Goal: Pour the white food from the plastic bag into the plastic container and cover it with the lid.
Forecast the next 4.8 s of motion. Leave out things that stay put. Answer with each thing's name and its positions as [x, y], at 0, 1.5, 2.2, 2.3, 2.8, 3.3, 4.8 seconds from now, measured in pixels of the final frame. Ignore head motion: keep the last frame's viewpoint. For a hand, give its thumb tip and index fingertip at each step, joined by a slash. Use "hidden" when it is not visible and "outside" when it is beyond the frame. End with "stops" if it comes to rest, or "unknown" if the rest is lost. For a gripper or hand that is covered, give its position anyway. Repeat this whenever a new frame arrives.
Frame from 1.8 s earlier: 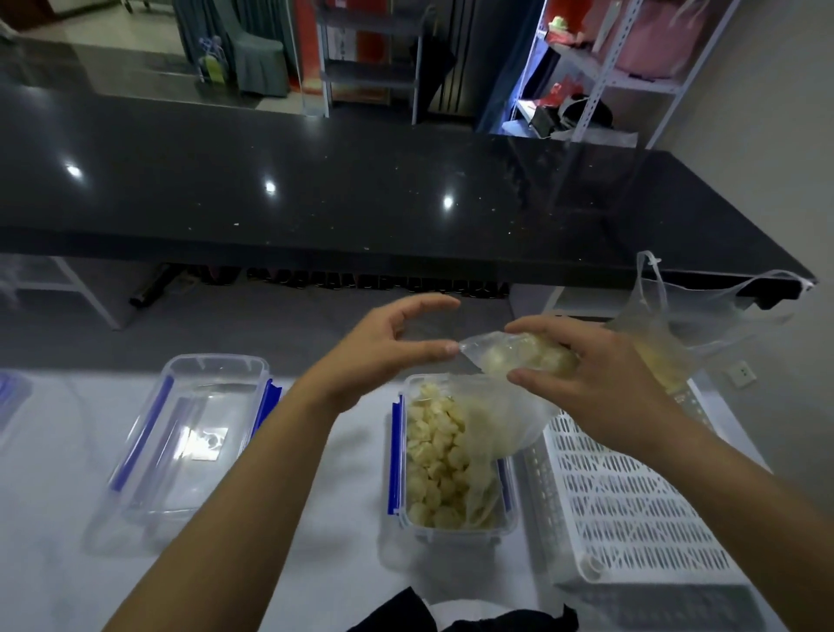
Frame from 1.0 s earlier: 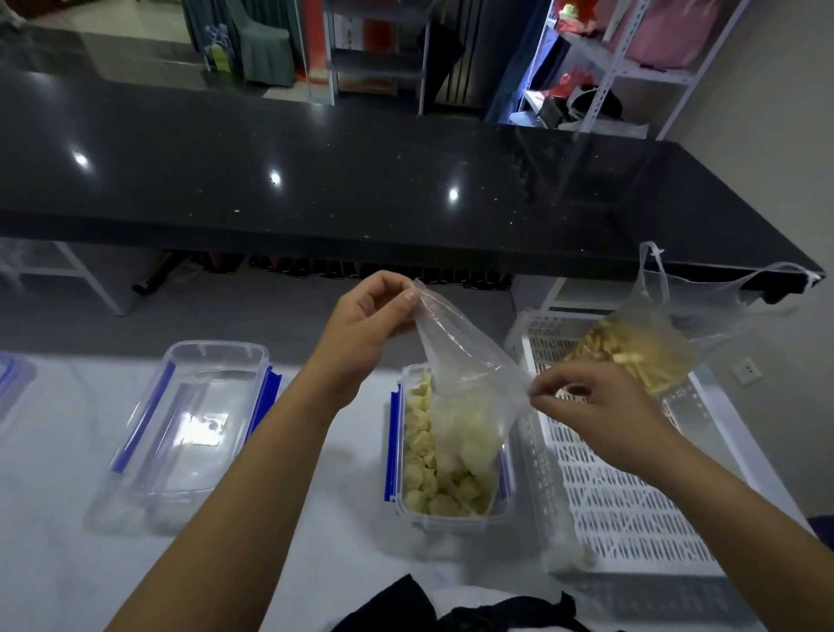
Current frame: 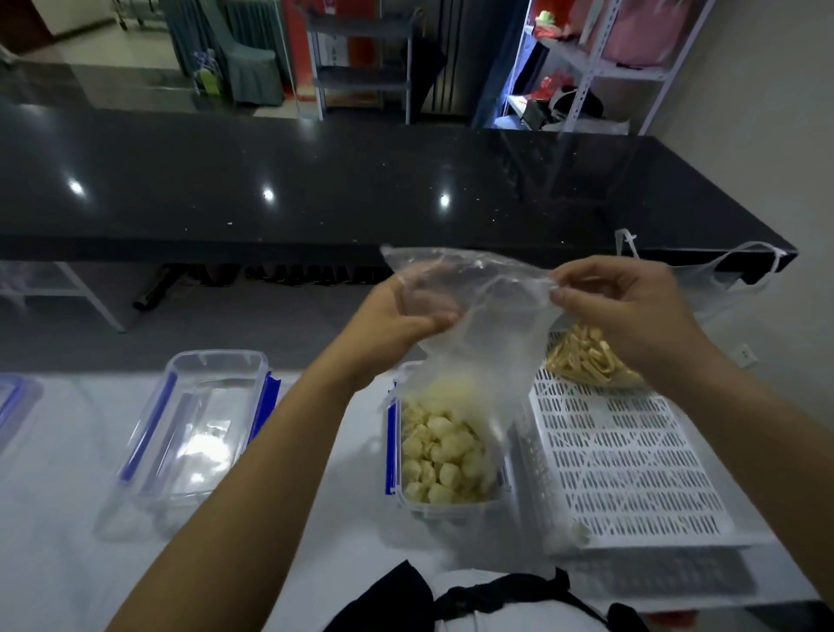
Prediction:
clear plastic bag (white food bag): [480, 332] [607, 440] [657, 456] stops
white food chunks: [443, 446] [444, 420] stops
clear lid with blue rim: [13, 404] [13, 404] [13, 404] [13, 404] [13, 404] outside [523, 411]
left hand: [453, 322]/[457, 277] [626, 476]/[607, 430] [277, 501]/[212, 450] [212, 508]/[144, 464] outside outside [503, 456]/[497, 393]
right hand: [551, 292]/[549, 282] [649, 487]/[632, 445] [410, 512]/[399, 432] [351, 519]/[347, 434] [127, 519]/[174, 447] [117, 516]/[163, 441] [507, 494]/[569, 356]

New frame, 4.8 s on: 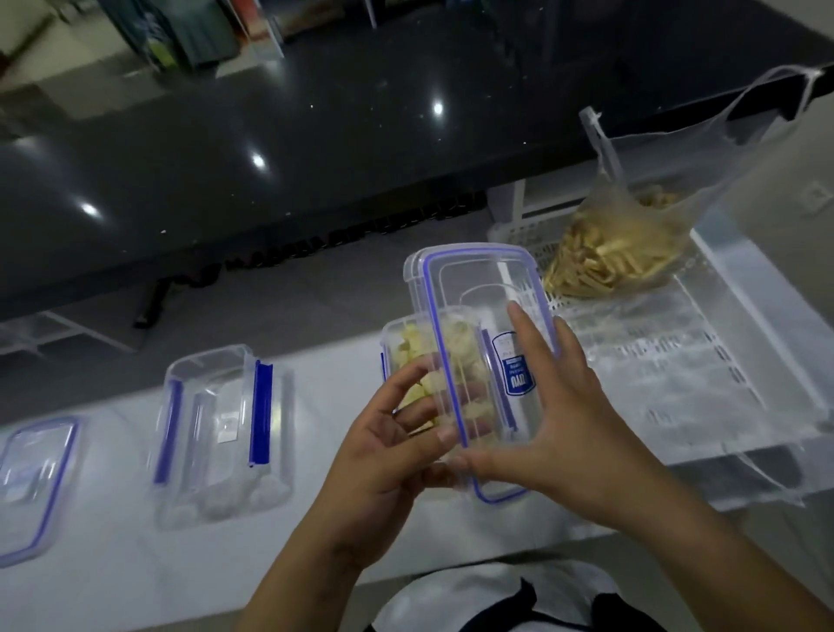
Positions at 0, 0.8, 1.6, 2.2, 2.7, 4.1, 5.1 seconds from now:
white food chunks: [437, 365] [441, 390] [386, 404] [386, 415] [389, 442] [366, 411] [366, 411]
clear container with blue latches: [437, 371] [449, 390] [405, 401] [404, 413] [412, 438] [407, 425] [394, 406]
clear lid with blue rim: [489, 365] [530, 390] [424, 454] [454, 460] [458, 457] [402, 418] [390, 400]
left hand: [456, 428]/[444, 360] [396, 414]/[395, 412] [357, 423]/[351, 424] [362, 438]/[354, 444] [363, 462]/[360, 455] [353, 461]/[353, 431] [348, 417]/[340, 380]
right hand: [450, 477]/[516, 300] [466, 482]/[547, 343] [371, 543]/[433, 415] [401, 549]/[466, 422] [394, 541]/[474, 419] [347, 484]/[406, 404] [354, 476]/[388, 390]

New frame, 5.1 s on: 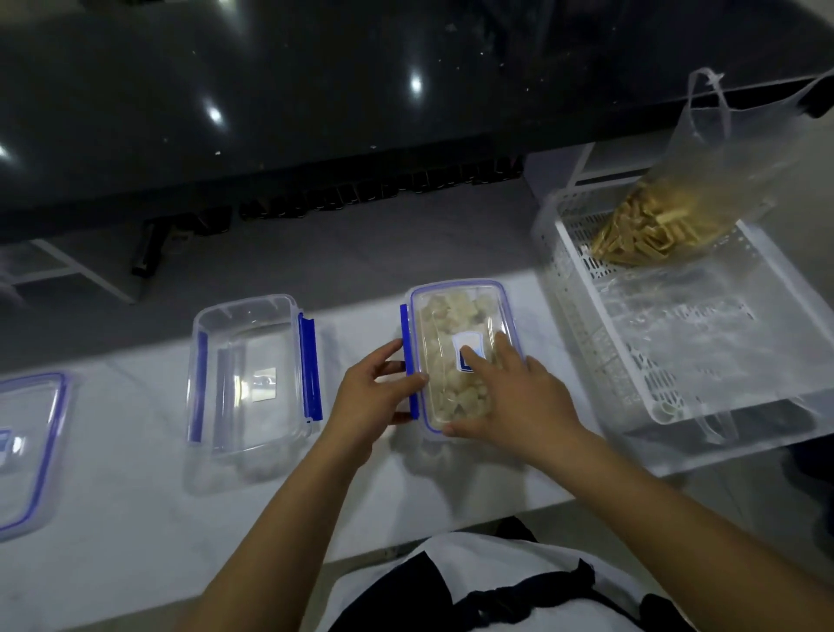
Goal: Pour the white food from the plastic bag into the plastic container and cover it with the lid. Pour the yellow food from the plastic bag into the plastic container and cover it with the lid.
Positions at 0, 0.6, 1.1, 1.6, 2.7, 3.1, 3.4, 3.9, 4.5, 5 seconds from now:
left hand: [424, 369]/[407, 333] [425, 373]/[404, 335] [426, 372]/[405, 336] [425, 372]/[405, 334] [431, 364]/[409, 326] [434, 363]/[411, 327] [439, 370]/[410, 328] [416, 478]/[386, 424] [246, 500]/[260, 465] [561, 242]/[571, 165]
right hand: [439, 426]/[462, 344] [500, 360]/[521, 307] [508, 374]/[513, 349] [507, 369]/[508, 350] [514, 352]/[528, 328] [520, 361]/[530, 325] [502, 369]/[511, 318] [466, 396]/[460, 344] [370, 413]/[364, 357] [741, 228]/[790, 170]

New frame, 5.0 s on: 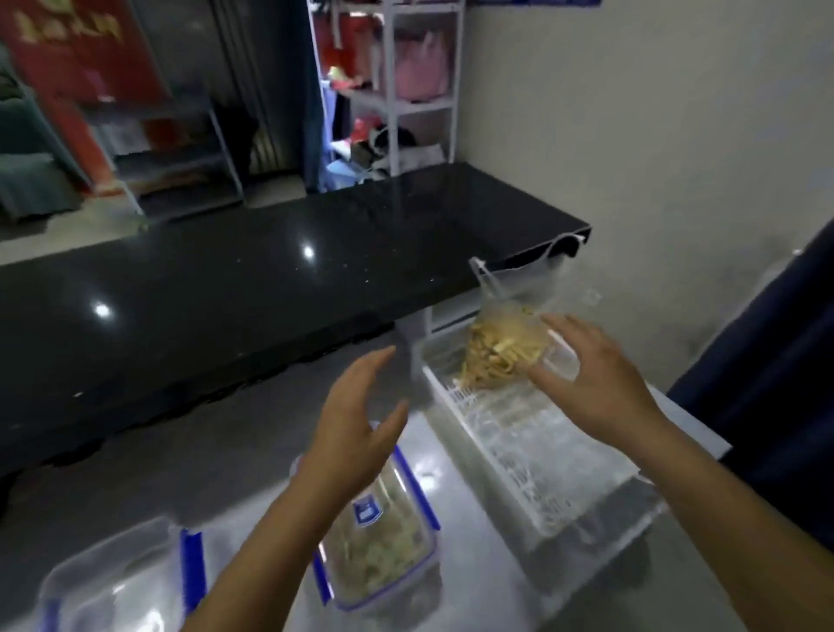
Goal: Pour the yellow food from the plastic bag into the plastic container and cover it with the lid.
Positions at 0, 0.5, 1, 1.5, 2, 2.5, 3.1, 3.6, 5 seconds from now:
clear plastic bag (yellow food bag): [506, 332] [516, 329] [527, 308] [439, 370] [332, 474] [274, 469] [234, 466] [216, 502] [206, 527]
yellow food sticks: [502, 349] [507, 348] [522, 328] [437, 393] [335, 482] [292, 457] [278, 438] [270, 476] [259, 503]
left hand: [405, 404]/[395, 346] [501, 273]/[471, 217] [530, 224]/[475, 174] [458, 205]/[402, 120] [206, 241]/[86, 136] outside outside outside [35, 580]/[3, 542]
right hand: [522, 366]/[539, 319] [562, 258]/[565, 265] [537, 202]/[528, 221] [509, 292]/[510, 269] [372, 474]/[322, 499] [334, 492]/[303, 478] [281, 491]/[272, 443] [238, 543]/[255, 476] [217, 540]/[194, 510]

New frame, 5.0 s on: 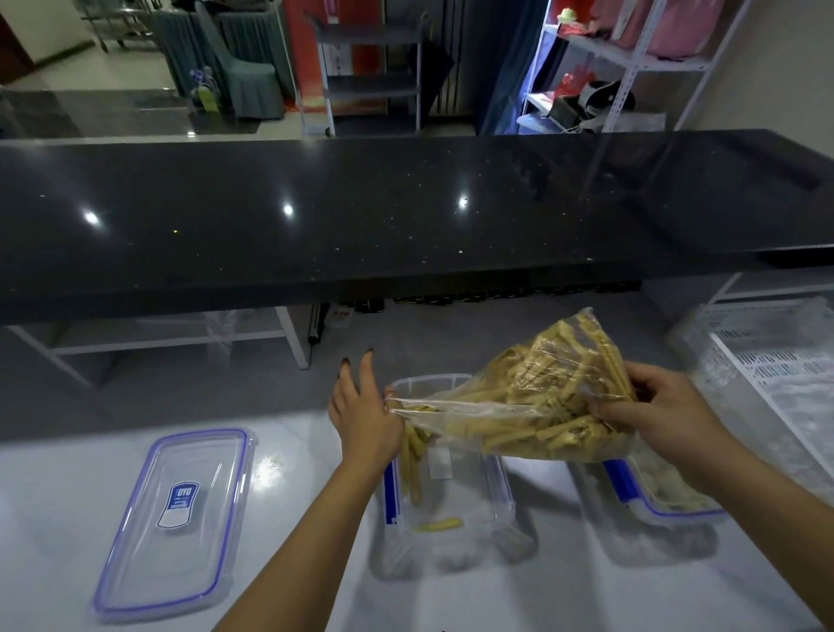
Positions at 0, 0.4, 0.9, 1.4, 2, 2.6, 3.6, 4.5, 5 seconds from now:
clear plastic bag (yellow food bag): [528, 397] [535, 388] [504, 397] [474, 383] [471, 400] [467, 405] [476, 390] [471, 355] [461, 333]
yellow food sticks: [547, 397] [553, 388] [509, 398] [451, 448] [451, 448] [455, 452] [450, 450] [446, 456] [447, 464]
left hand: [387, 386]/[368, 350] [392, 385]/[374, 354] [411, 416]/[417, 412] [439, 362]/[424, 308] [409, 324]/[423, 327] [391, 327]/[401, 329] [418, 373]/[426, 369] [399, 344]/[407, 339] [388, 325]/[398, 323]
right hand: [589, 408]/[584, 375] [594, 392]/[588, 365] [553, 372]/[538, 350] [496, 365]/[475, 336] [477, 378]/[460, 361] [521, 368]/[515, 369] [532, 410]/[516, 407] [546, 389]/[522, 392] [538, 373]/[511, 376]

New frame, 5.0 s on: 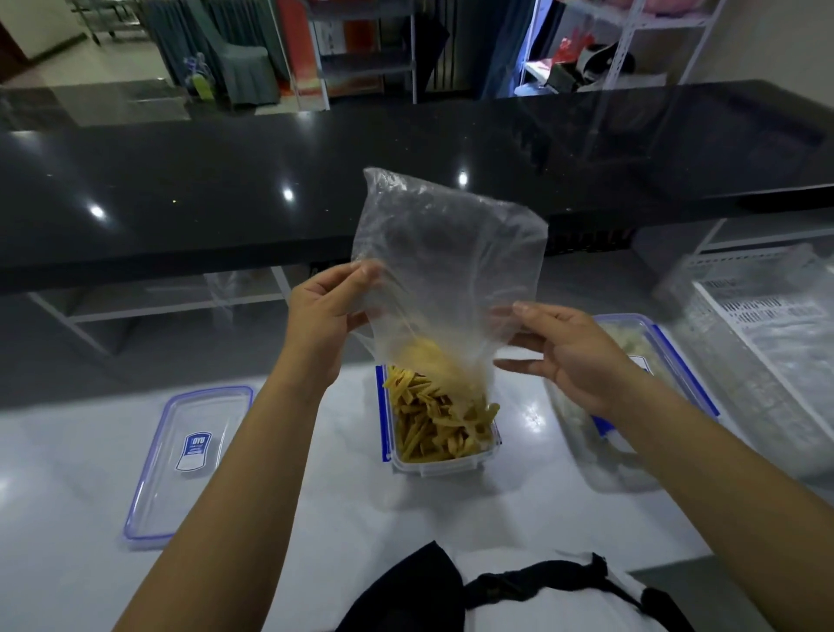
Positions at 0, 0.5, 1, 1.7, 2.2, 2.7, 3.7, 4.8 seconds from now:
clear plastic bag (yellow food bag): [443, 280] [452, 258] [496, 266] outside [812, 365] [812, 365] [812, 365] hidden
left hand: [371, 269]/[381, 268] [369, 246]/[381, 241] [412, 278]/[422, 275] [775, 273]/[812, 251] outside/[812, 323] outside/[808, 333] [449, 599]/[396, 542] [397, 456]/[385, 420]
right hand: [511, 308]/[488, 314] [535, 266]/[508, 275] [579, 278]/[568, 280] outside outside outside [543, 607]/[534, 530] [501, 412]/[498, 406]

